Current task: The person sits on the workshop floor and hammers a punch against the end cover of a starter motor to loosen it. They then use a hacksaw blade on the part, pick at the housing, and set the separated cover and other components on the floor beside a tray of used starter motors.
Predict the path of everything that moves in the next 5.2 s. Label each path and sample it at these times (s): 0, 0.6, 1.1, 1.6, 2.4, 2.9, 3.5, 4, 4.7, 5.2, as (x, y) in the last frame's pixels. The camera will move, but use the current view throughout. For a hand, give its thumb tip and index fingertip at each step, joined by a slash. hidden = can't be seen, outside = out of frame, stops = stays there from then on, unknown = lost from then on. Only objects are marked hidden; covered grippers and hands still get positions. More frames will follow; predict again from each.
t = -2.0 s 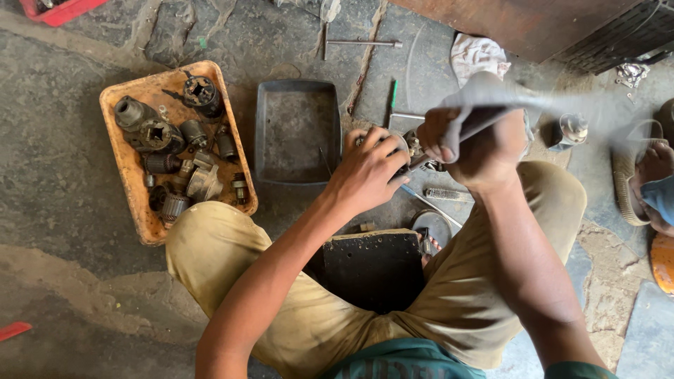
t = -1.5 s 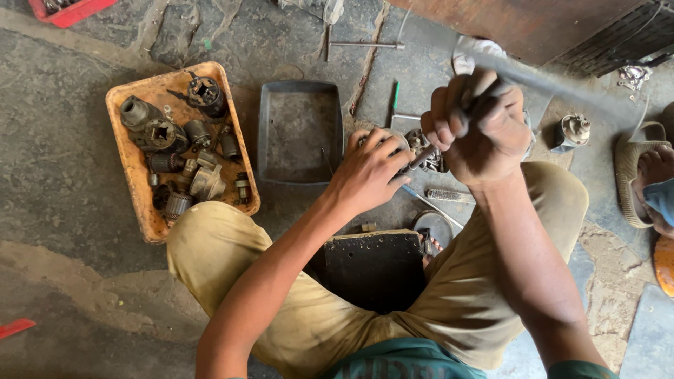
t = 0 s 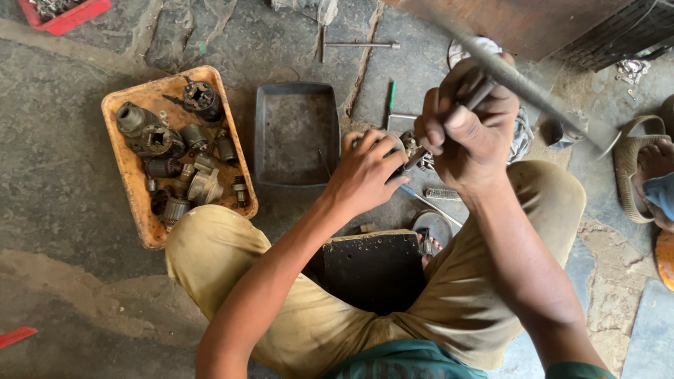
large T-handle socket wrench: (469, 103) (451, 132) (453, 129) (456, 131) (457, 122) (465, 120) (467, 116) (462, 108) (470, 156) (497, 256)
left hand: (406, 182)/(401, 165) (407, 182)/(402, 163) (406, 181)/(401, 162) (405, 183)/(400, 162) (409, 182)/(402, 161) (409, 180)/(405, 160) (411, 181)/(407, 161) (411, 179)/(406, 156) (412, 178)/(408, 155) (431, 184)/(424, 180)
right hand: (459, 121)/(456, 103) (457, 158)/(441, 126) (473, 90)/(436, 121) (456, 147)/(457, 114) (453, 140)/(472, 109) (508, 121)/(450, 115) (499, 117)/(467, 117) (447, 118)/(459, 87) (546, 90)/(450, 114) (491, 70)/(444, 116)

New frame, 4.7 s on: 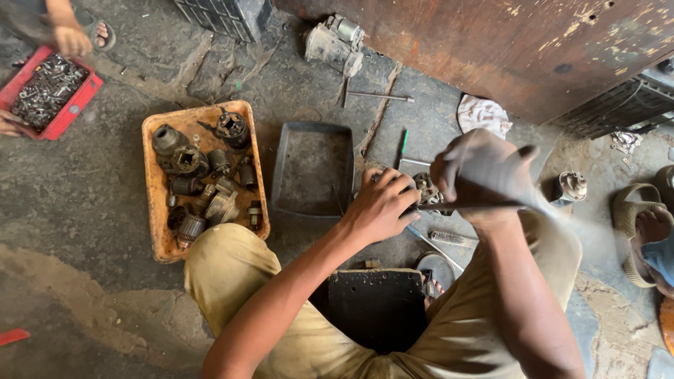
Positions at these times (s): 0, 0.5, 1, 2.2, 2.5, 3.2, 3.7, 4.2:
large T-handle socket wrench: (474, 202) (497, 305) (516, 280) (482, 177) (489, 172) (526, 156) (523, 135) (512, 133)
left hand: (417, 219)/(415, 197) (435, 227)/(428, 223) (440, 217)/(430, 209) (422, 210)/(431, 192) (421, 207)/(431, 188) (457, 214)/(453, 206) (423, 230)/(427, 224) (414, 206)/(400, 199)
right hand: (543, 151)/(457, 163) (495, 129)/(451, 165) (575, 166)/(483, 194) (477, 192)/(469, 179) (502, 177)/(496, 174) (527, 128)/(519, 144) (536, 104)/(527, 124) (532, 83)/(523, 107)

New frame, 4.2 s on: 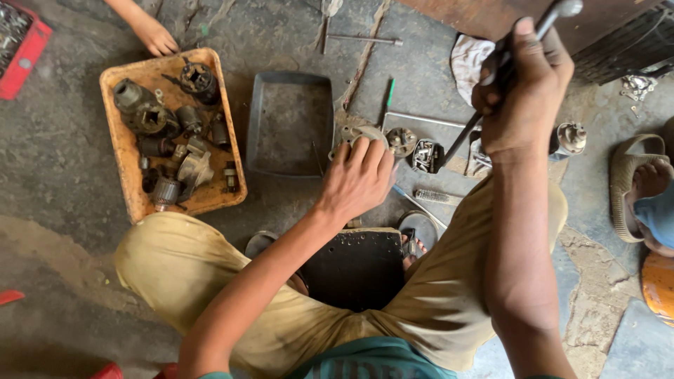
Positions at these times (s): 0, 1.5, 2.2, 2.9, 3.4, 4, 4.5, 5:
large T-handle socket wrench: (500, 79) (412, 144) (408, 146) (423, 145) (491, 116) (504, 140) (529, 123) (572, 112)
left hand: (395, 164)/(380, 156) (372, 156)/(366, 120) (372, 157)/(360, 127) (376, 157)/(353, 118) (383, 150)/(361, 122) (377, 146)/(360, 126) (362, 144)/(347, 125) (355, 145)/(352, 128)
right hand: (527, 15)/(514, 47) (386, 158)/(392, 129) (387, 159)/(394, 144) (411, 137)/(402, 109) (487, 103)/(480, 106) (492, 135)/(494, 152) (502, 135)/(499, 140) (545, 117)/(540, 119)

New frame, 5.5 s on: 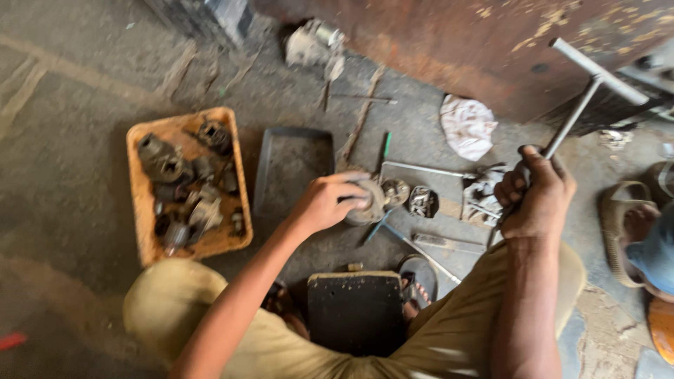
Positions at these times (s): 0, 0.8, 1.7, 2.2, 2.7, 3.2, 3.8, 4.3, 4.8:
large T-handle socket wrench: (550, 151) (424, 275) (398, 266) (405, 273) (400, 259) (404, 278) (401, 285) (400, 281) (396, 275)
starter motor with round end cover: (362, 201) (372, 200) (370, 201) (369, 200) (373, 201) (374, 202) stops
left hand: (361, 202)/(364, 194) (370, 199)/(372, 165) (369, 204)/(370, 179) (368, 203)/(369, 178) (371, 204)/(371, 180) (377, 242)/(379, 177) (379, 237)/(379, 176) (378, 235)/(380, 174) (374, 234)/(380, 177)
right hand: (530, 152)/(527, 155) (420, 287)/(403, 288) (395, 274)/(390, 291) (396, 275)/(388, 286) (396, 273)/(391, 288) (395, 287)/(388, 292) (393, 286)/(390, 293) (396, 282)/(396, 290) (394, 281)/(396, 290)

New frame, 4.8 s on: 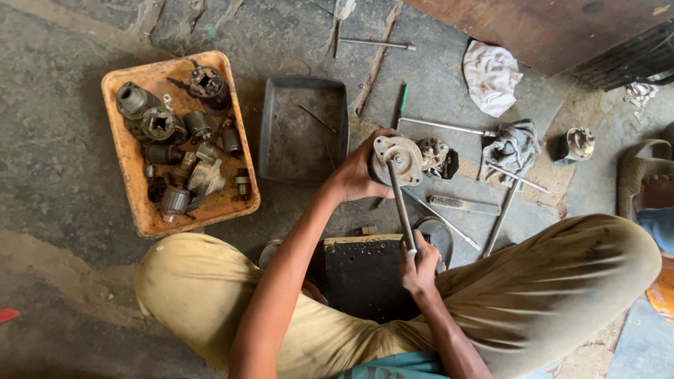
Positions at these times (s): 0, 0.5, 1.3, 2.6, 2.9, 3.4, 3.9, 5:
large T-handle socket wrench: (409, 237) (420, 255) (407, 240) (426, 242) (418, 237) (414, 233) (420, 237) (426, 240)
left hand: (391, 196)/(396, 134) (397, 197)/(397, 132) (393, 195)/(396, 134) (399, 197)/(398, 131) (398, 197)/(395, 131) (385, 171)/(393, 132) (387, 164)/(390, 140) (383, 164)/(387, 143)

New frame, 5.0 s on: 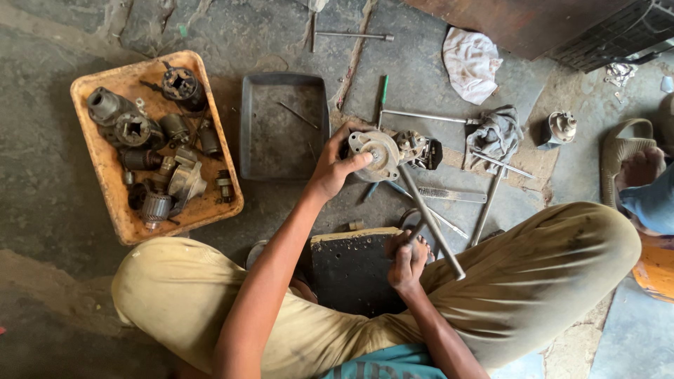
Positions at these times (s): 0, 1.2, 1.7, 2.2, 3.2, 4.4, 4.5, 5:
large T-handle socket wrench: (415, 232) (406, 219) (402, 217) (407, 222) (413, 213) (392, 240) (384, 222) (385, 242)
left hand: (367, 158)/(370, 136) (370, 154)/(373, 134) (385, 154)/(374, 131) (385, 151)/(373, 128) (370, 160)/(369, 129) (346, 129)/(370, 122) stops
right hand: (404, 238)/(392, 247) (405, 234)/(389, 239) (392, 235)/(390, 244) (396, 235)/(396, 243) (394, 231)/(396, 239) (388, 235)/(391, 244) (385, 232)/(387, 243) (382, 237)/(388, 243)

